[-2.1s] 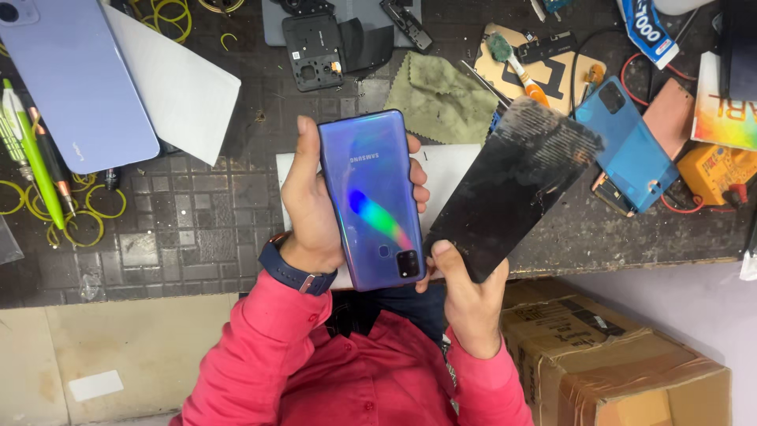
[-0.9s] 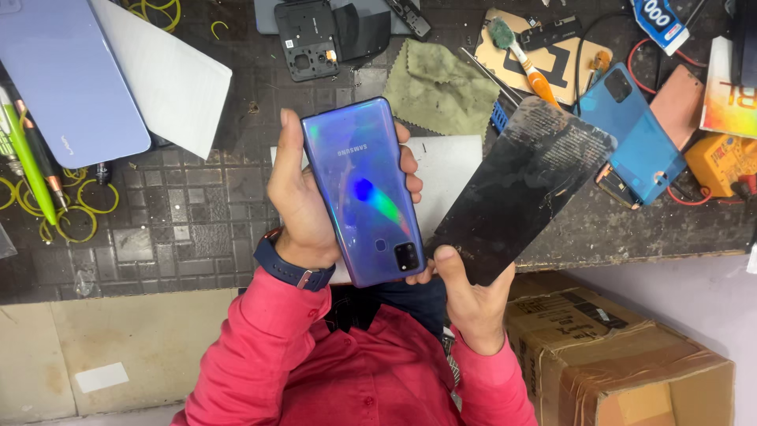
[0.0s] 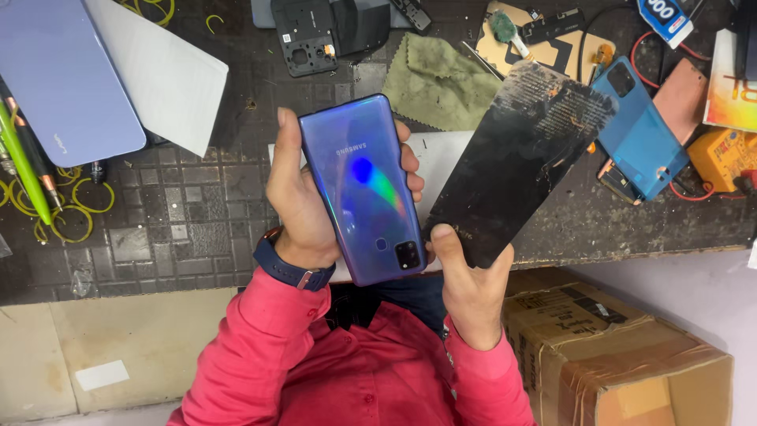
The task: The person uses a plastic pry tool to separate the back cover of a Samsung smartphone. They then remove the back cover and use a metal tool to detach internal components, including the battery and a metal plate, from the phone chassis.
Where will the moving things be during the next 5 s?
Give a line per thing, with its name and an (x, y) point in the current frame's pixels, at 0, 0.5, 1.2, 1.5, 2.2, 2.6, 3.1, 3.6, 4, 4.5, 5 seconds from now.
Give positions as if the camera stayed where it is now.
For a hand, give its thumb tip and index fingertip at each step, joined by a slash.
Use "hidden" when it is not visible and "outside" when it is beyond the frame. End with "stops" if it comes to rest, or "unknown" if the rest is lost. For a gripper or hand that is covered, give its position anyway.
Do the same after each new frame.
blue Samsung smartphone: (362, 189) (363, 189) (370, 193) (371, 193) (373, 195) (369, 195) (370, 195) (374, 199) (379, 207) (370, 201) (368, 195)
Samsung phone back cover: (362, 189) (363, 189) (370, 193) (371, 193) (373, 195) (369, 195) (370, 195) (374, 199) (379, 207) (370, 201) (368, 195)
black and orange plastic pry sheet: (518, 163) (515, 163) (513, 161) (515, 160) (513, 166) (516, 166) (497, 161) (502, 153) (507, 130) (521, 135) (505, 140)
left hand: (272, 112)/(400, 132) (274, 111)/(401, 131) (285, 112)/(406, 146) (288, 109)/(409, 145) (293, 110)/(406, 132) (287, 112)/(403, 137) (291, 111)/(410, 144) (300, 112)/(411, 138) (322, 112)/(409, 158) (304, 111)/(411, 138) (298, 109)/(406, 144)
right hand: (444, 231)/(442, 227) (439, 224)/(435, 225) (444, 224)/(440, 222) (442, 220)/(441, 211) (441, 224)/(441, 209) (437, 221)/(428, 205) (436, 222)/(430, 199) (440, 212)/(440, 176) (437, 204)/(430, 174) (444, 207)/(446, 172) (440, 212)/(443, 176)

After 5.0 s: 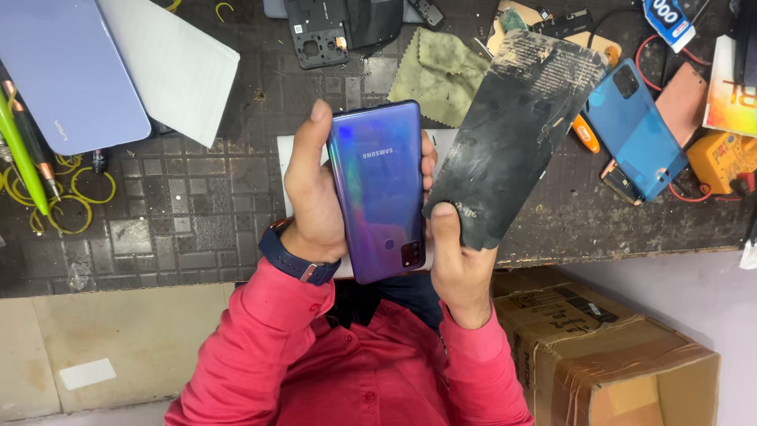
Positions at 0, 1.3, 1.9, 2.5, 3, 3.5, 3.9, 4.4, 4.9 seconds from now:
blue Samsung smartphone: (377, 191) (386, 202) (386, 201) (379, 192) (363, 178) (363, 179) (368, 181) (372, 181) (363, 176)
Samsung phone back cover: (377, 191) (386, 202) (386, 201) (379, 192) (363, 178) stops
black and orange plastic pry sheet: (515, 138) (580, 93) (581, 91) (544, 98) (464, 149) (454, 131) stops
left hand: (309, 102)/(417, 140) (325, 111)/(423, 147) (329, 112)/(424, 143) (315, 105)/(421, 133) (278, 98)/(400, 128) (280, 104)/(401, 122) (288, 108)/(402, 124) (292, 118)/(399, 130) (304, 122)/(384, 115)
right hand: (447, 209)/(451, 173) (459, 164)/(468, 162) (454, 164)/(465, 160) (446, 182)/(454, 166) (478, 204)/(509, 156) (400, 231)/(433, 186) (395, 233)/(426, 182) (392, 235)/(423, 182) (372, 274)/(430, 190)

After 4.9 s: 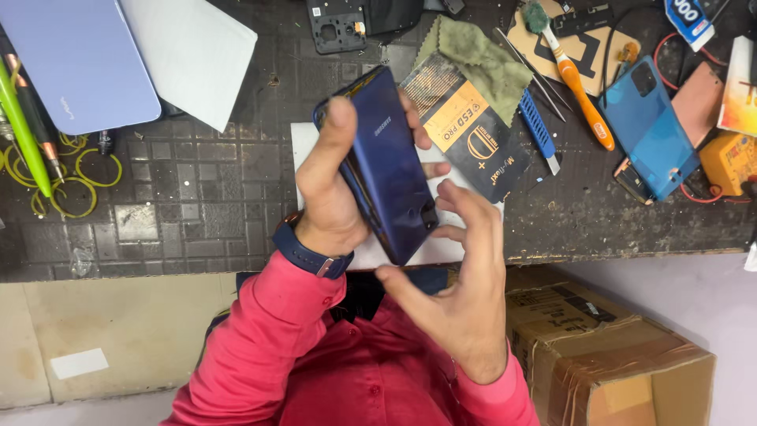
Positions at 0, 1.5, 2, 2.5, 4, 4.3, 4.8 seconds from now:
blue Samsung smartphone: (382, 166) (396, 172) (400, 172) (408, 174) (394, 181) stops
Samsung phone back cover: (388, 166) (407, 172) (411, 170) stops
blue utility knife: (538, 129) (538, 129) (538, 129) (538, 129) (687, 104) (665, 258) (507, 349)
left hand: (325, 106)/(405, 102) (411, 136)/(394, 110) (412, 137)/(402, 111) (407, 186)/(415, 93) stops
right hand: (385, 267)/(450, 182) (443, 247)/(451, 206) (444, 247)/(453, 209) (452, 244)/(459, 206) (680, 175)/(692, 160) (661, 286)/(666, 279) (490, 340)/(535, 342)

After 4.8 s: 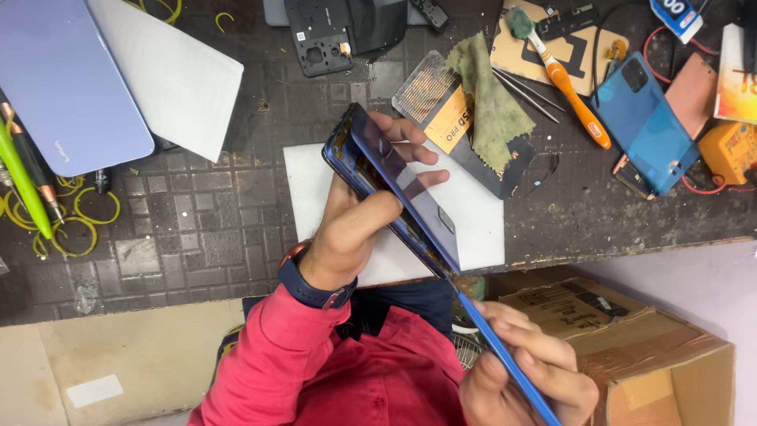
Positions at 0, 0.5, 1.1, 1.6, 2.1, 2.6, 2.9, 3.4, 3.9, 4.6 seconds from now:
blue Samsung smartphone: (388, 196) (386, 195) (384, 195) (382, 192) (375, 193) (369, 191) (375, 187) (376, 187) (369, 193) (357, 186)
Samsung phone back cover: (405, 186) (403, 186) (404, 185) (407, 184) (398, 186) (399, 183) (424, 163) (425, 165) (379, 187) (359, 185)
blue utility knife: (506, 359) (486, 346) (497, 343) (460, 343) (592, 372) (479, 261) (508, 243) (515, 246) (511, 252) (557, 143)
left hand: (396, 202)/(393, 121) (398, 200)/(390, 123) (401, 208)/(389, 130) (402, 209)/(391, 133) (384, 204)/(388, 120) (364, 199)/(389, 112) (360, 206)/(392, 153) (370, 178)/(392, 148) (317, 148)/(390, 111) (258, 161)/(360, 111)
right hand: (489, 350)/(533, 350) (460, 330)/(503, 323) (463, 315)/(505, 316) (433, 315)/(469, 320) (541, 327)/(540, 309) (434, 265)/(465, 230) (478, 238)/(491, 223) (480, 238)/(495, 227) (489, 255)/(502, 229) (416, 266)/(484, 196)

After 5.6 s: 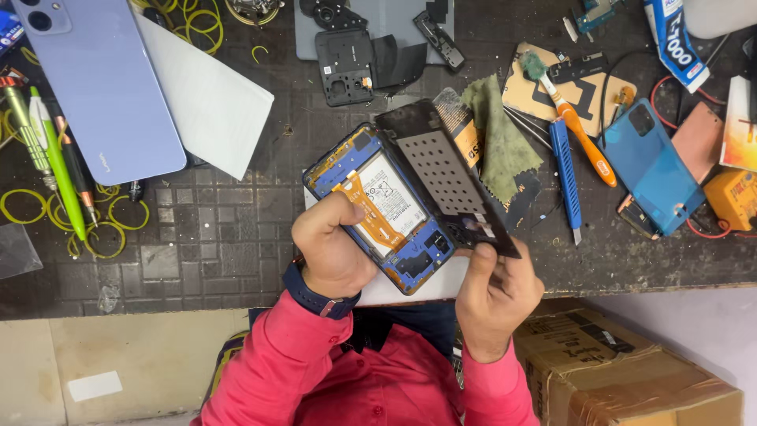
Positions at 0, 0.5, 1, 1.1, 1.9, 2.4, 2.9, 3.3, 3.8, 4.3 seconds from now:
blue Samsung smartphone: (378, 207) (391, 214) (401, 226) (402, 227) (394, 227) (404, 233) (376, 253) (403, 220) (397, 223) (385, 228)
Samsung phone back cover: (447, 178) (466, 166) (472, 178) (474, 180) (534, 164) (536, 167) (544, 161) (532, 162) (510, 169) (473, 215)
left hand: (354, 208)/(385, 157) (358, 199)/(389, 169) (371, 196)/(387, 188) (374, 192)/(393, 183) (357, 196)/(416, 156) (351, 184)/(406, 142) (366, 231)/(286, 198) (408, 240)/(342, 175) (376, 245)/(312, 195) (410, 253)/(383, 225)
right hand: (484, 240)/(484, 227) (512, 230)/(505, 209) (525, 231)/(514, 207) (529, 235)/(519, 211) (561, 235)/(547, 218) (557, 236)/(549, 219) (559, 239)/(554, 218) (549, 235)/(547, 212) (548, 236)/(540, 212) (542, 262)/(529, 234)

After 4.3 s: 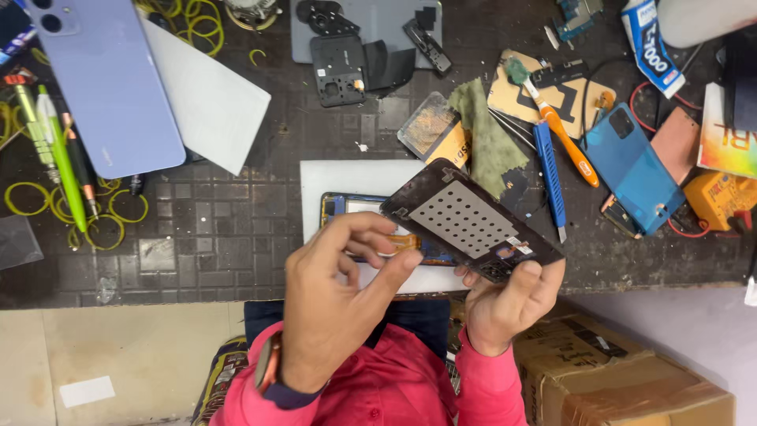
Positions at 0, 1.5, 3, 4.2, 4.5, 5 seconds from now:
Samsung phone back cover: (471, 221) (485, 216) (483, 233) (479, 238) (449, 263) (442, 295)
left hand: (410, 256)/(384, 229) (352, 252)/(348, 257) (425, 253)/(413, 244) (241, 339)/(250, 281) (402, 294)/(374, 221) (410, 306)/(412, 283)
right hand: (537, 266)/(525, 239) (554, 256)/(533, 230) (544, 254)/(542, 238) (558, 258)/(539, 241) (523, 271)/(507, 239) (552, 293)/(515, 234)

